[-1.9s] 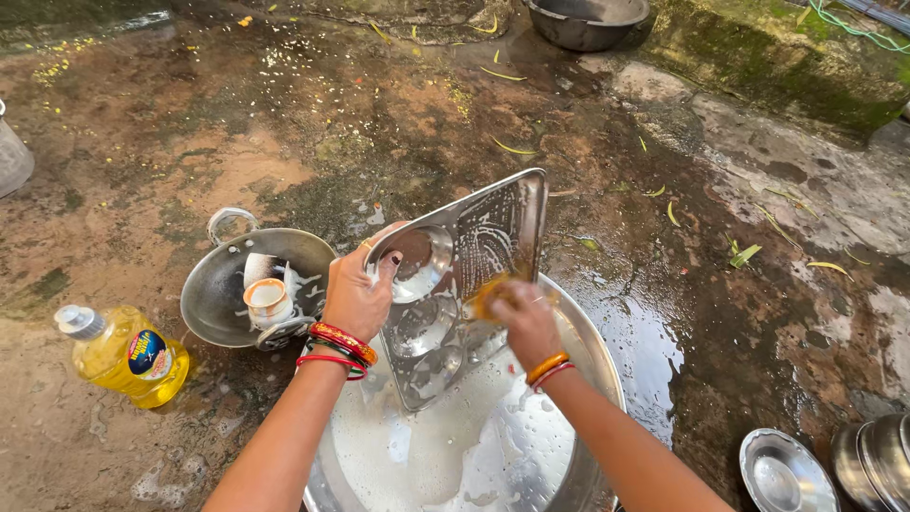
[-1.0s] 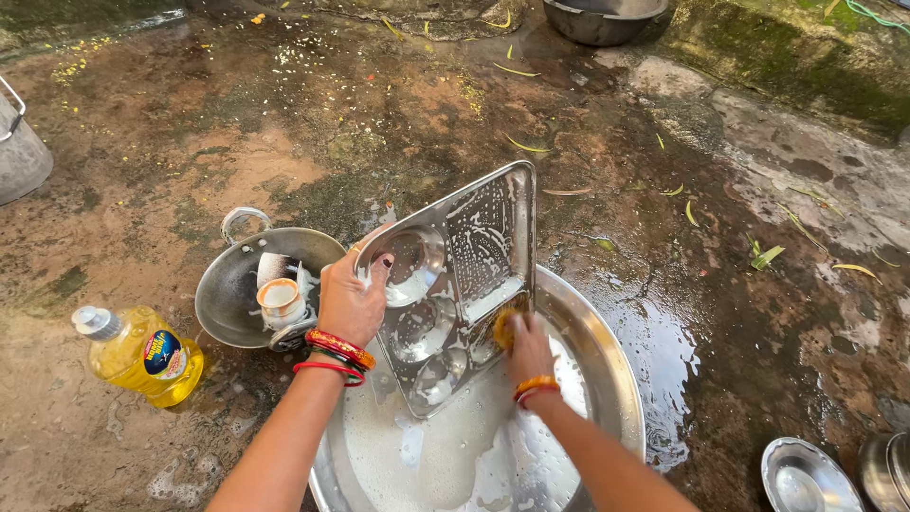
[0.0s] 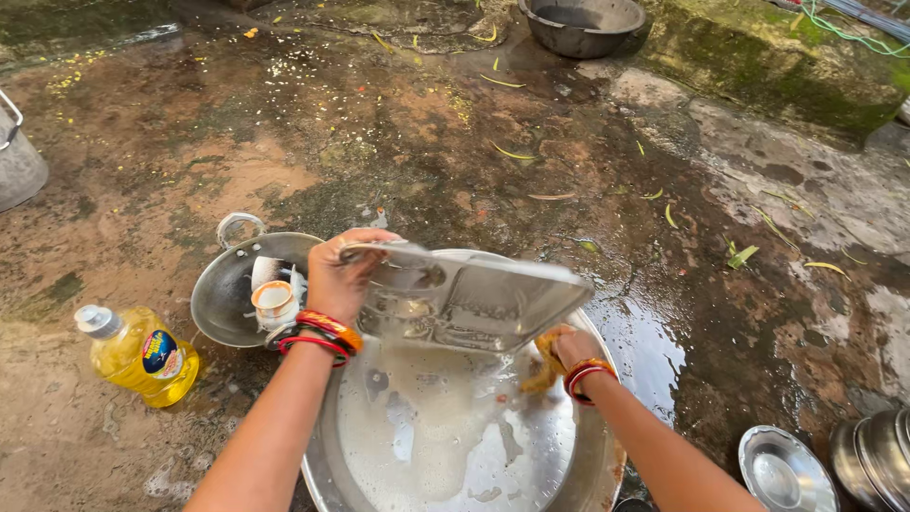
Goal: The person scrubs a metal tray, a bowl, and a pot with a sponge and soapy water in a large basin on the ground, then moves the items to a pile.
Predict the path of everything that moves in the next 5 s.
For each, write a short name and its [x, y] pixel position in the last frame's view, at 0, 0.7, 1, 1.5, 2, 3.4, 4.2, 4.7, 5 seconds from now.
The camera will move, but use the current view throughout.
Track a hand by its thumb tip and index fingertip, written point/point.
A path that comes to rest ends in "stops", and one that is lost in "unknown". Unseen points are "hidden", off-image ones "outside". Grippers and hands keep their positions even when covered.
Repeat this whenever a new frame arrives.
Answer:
steel compartment tray: [458, 299] [390, 347] [393, 346] [422, 361] [441, 373] [441, 362] [445, 372] [440, 365] [434, 362]
orange scrubbing sponge: [547, 356] [476, 316] [510, 334] [364, 272] [361, 285] [447, 254] [438, 245] [438, 268] [442, 302]
left hand: [386, 249]/[387, 238] [330, 290]/[333, 274] [317, 279]/[315, 276] [326, 290]/[349, 291] [365, 301]/[382, 293] [407, 316]/[380, 272] [419, 335]/[371, 275] [406, 315]/[362, 274] [406, 309]/[367, 273]
right hand: [560, 350]/[559, 341] [488, 339]/[474, 321] [506, 360]/[503, 332] [368, 299]/[364, 270] [381, 317]/[379, 292] [451, 261]/[458, 254] [437, 259]/[448, 240] [443, 289]/[447, 273] [449, 307]/[452, 296]

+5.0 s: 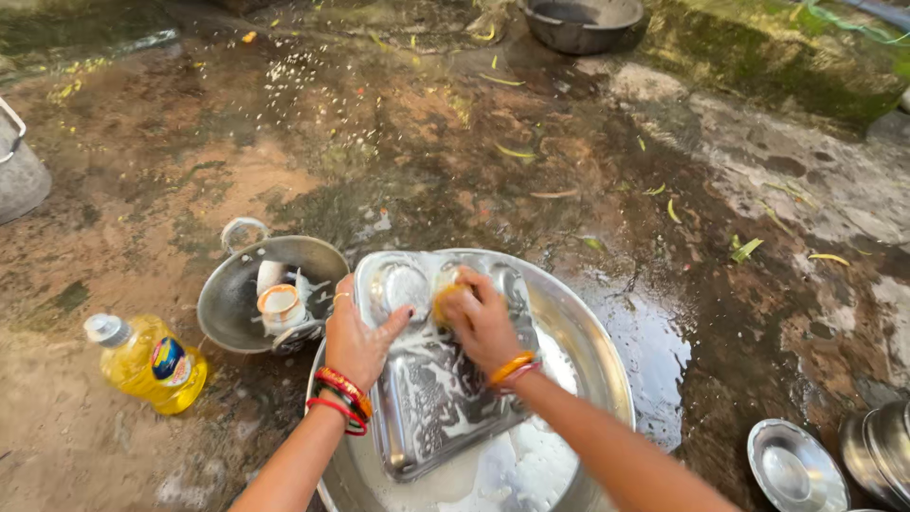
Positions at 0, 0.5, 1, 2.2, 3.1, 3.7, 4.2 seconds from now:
steel compartment tray: [441, 363] [454, 365] [453, 361] [434, 390] [441, 373] stops
orange scrubbing sponge: [446, 303] [390, 290] [371, 291] [418, 295] [493, 270] [485, 263] [469, 269]
left hand: [411, 310]/[372, 276] [353, 295]/[368, 275] [356, 291]/[374, 276] [390, 332]/[358, 298] [412, 329]/[365, 272] [416, 329]/[368, 272] [406, 325]/[362, 275]
right hand: [453, 308]/[456, 297] [395, 301]/[396, 288] [375, 326]/[371, 302] [430, 299]/[425, 293] [483, 276]/[488, 264] [475, 258]/[488, 254] [465, 271]/[484, 261]

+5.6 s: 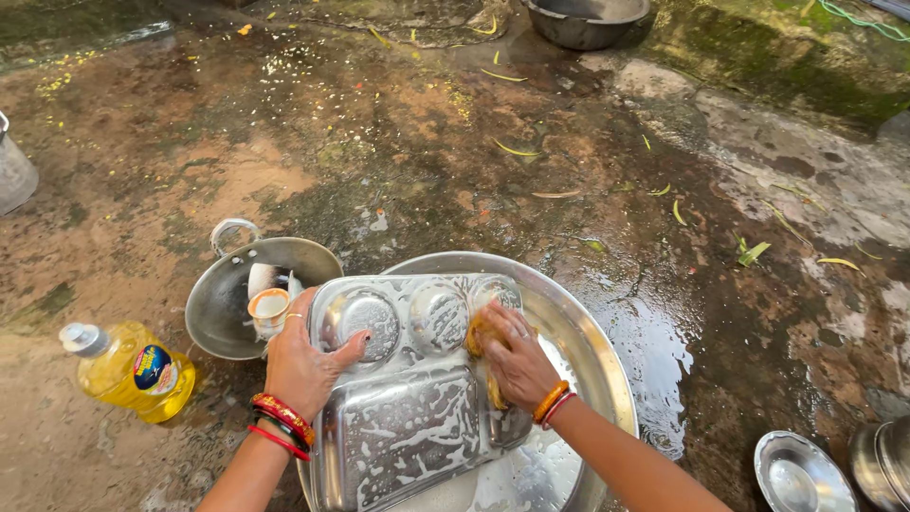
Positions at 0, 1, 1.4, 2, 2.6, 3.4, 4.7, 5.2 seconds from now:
steel compartment tray: [415, 387] [413, 382] [412, 384] [404, 383] [397, 382] [418, 379] [414, 351] [419, 335]
orange scrubbing sponge: [481, 336] [490, 293] [448, 272] [441, 353] [468, 345] [405, 354] [379, 280] [426, 329]
left hand: [365, 337]/[320, 288] [366, 349]/[310, 298] [364, 344]/[314, 296] [340, 341]/[298, 307] [345, 329]/[301, 298] [346, 318]/[338, 301] [318, 277]/[386, 270] [389, 338]/[377, 279]
right hand: [487, 346]/[478, 329] [502, 269]/[505, 277] [448, 279]/[457, 271] [454, 352]/[463, 341] [468, 348]/[472, 343] [408, 348]/[412, 342] [369, 303]/[371, 287] [426, 352]/[434, 319]

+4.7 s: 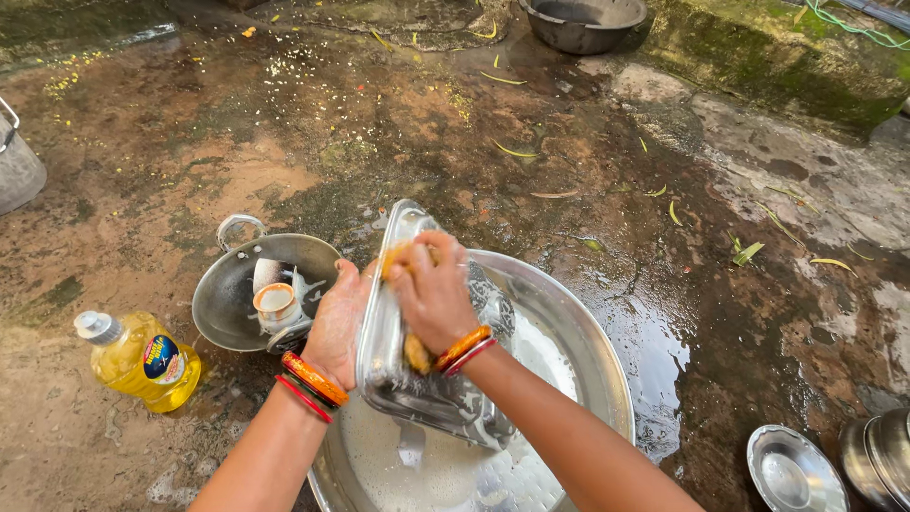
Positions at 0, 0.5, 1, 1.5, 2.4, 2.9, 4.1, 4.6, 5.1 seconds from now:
steel compartment tray: [429, 334] [435, 319] [420, 313] [421, 318] [417, 311] [413, 312] [409, 315] [409, 309] [415, 302]
orange scrubbing sponge: [400, 265] [441, 316] [479, 333] [438, 391] [389, 263] [468, 359] [494, 338] [493, 360] [447, 302]
left hand: [343, 261]/[406, 257] [407, 320]/[396, 265] [317, 276]/[363, 263] [362, 280]/[382, 270] [329, 273]/[374, 290] [373, 313]/[342, 282] [370, 310]/[336, 298] [366, 312]/[335, 301] [386, 310]/[358, 290]
right hand: [389, 285]/[391, 271] [439, 338]/[447, 307] [457, 341]/[473, 324] [447, 405]/[429, 409] [381, 285]/[391, 267] [463, 383]/[462, 361] [471, 339]/[497, 339] [478, 363]/[498, 356] [443, 312]/[466, 300]

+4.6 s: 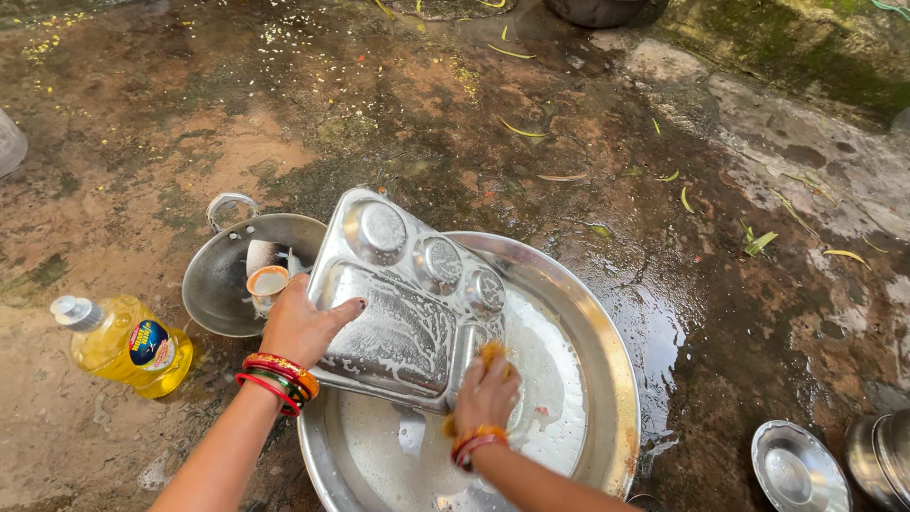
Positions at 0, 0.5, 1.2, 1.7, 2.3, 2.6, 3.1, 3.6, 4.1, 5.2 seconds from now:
steel compartment tray: [402, 303] [411, 296] [457, 286] [392, 276] [383, 301] [384, 241] [322, 212] [347, 212] stops
orange scrubbing sponge: [491, 356] [443, 297] [528, 350] [519, 322] [544, 288] [511, 302] [482, 317] [506, 330] [506, 330] [539, 341]
small shallow steel bowl: [799, 471] [799, 471] [799, 471] [799, 471] [799, 471] [799, 471] [799, 471] [799, 471] [782, 421] [478, 358]
left hand: [358, 307]/[324, 295] [379, 307]/[348, 284] [308, 266]/[306, 277] [276, 296]/[299, 285] [256, 312]/[268, 293] [288, 272]/[288, 235] [305, 249]/[261, 223] [419, 272]/[418, 227] [597, 353]/[608, 339] [444, 371]/[436, 333]
right hand: [474, 356]/[494, 348] [438, 305]/[461, 291] [570, 298]/[547, 282] [511, 283]/[500, 281] [555, 265]/[545, 257] [509, 326]/[514, 299] [499, 356]/[479, 325] [539, 356]/[529, 333] [688, 410]/[728, 389] [524, 400]/[520, 351]

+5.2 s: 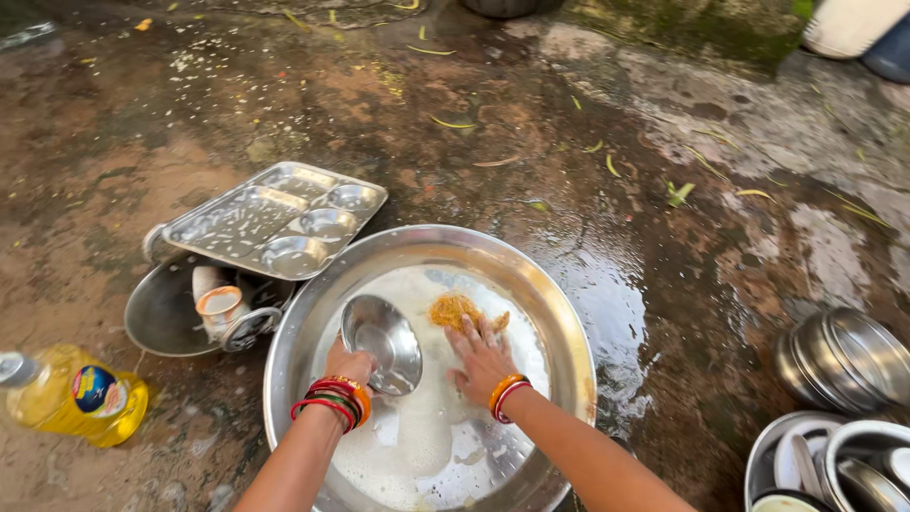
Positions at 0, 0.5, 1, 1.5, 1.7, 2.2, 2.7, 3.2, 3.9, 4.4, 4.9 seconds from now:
orange scrubbing sponge: [456, 313] [330, 358] [347, 365] [332, 368] [357, 364] [324, 374] [323, 379] [340, 325] [352, 301] [343, 309] [336, 331]
small shallow steel bowl: [381, 344] [345, 368] [361, 373] [351, 380] [375, 399] [381, 428] [367, 432] [362, 406] [364, 389] [309, 366] [329, 376]
left hand: [369, 360]/[358, 323] [310, 351]/[346, 342] [332, 348]/[367, 341] [327, 358]/[359, 353] [370, 393]/[383, 377] [390, 421]/[404, 372] [376, 413]/[391, 359] [382, 397]/[386, 356] [374, 397]/[376, 348] [310, 345]/[355, 347] [299, 354]/[340, 347]
right hand: [456, 372]/[446, 325] [365, 386]/[350, 362] [385, 377]/[373, 367] [365, 384]/[359, 364] [370, 366]/[386, 353] [356, 339]/[357, 345] [354, 343]/[363, 346] [357, 331]/[364, 331] [365, 294]/[369, 306] [340, 358]/[351, 324] [365, 357]/[338, 343]

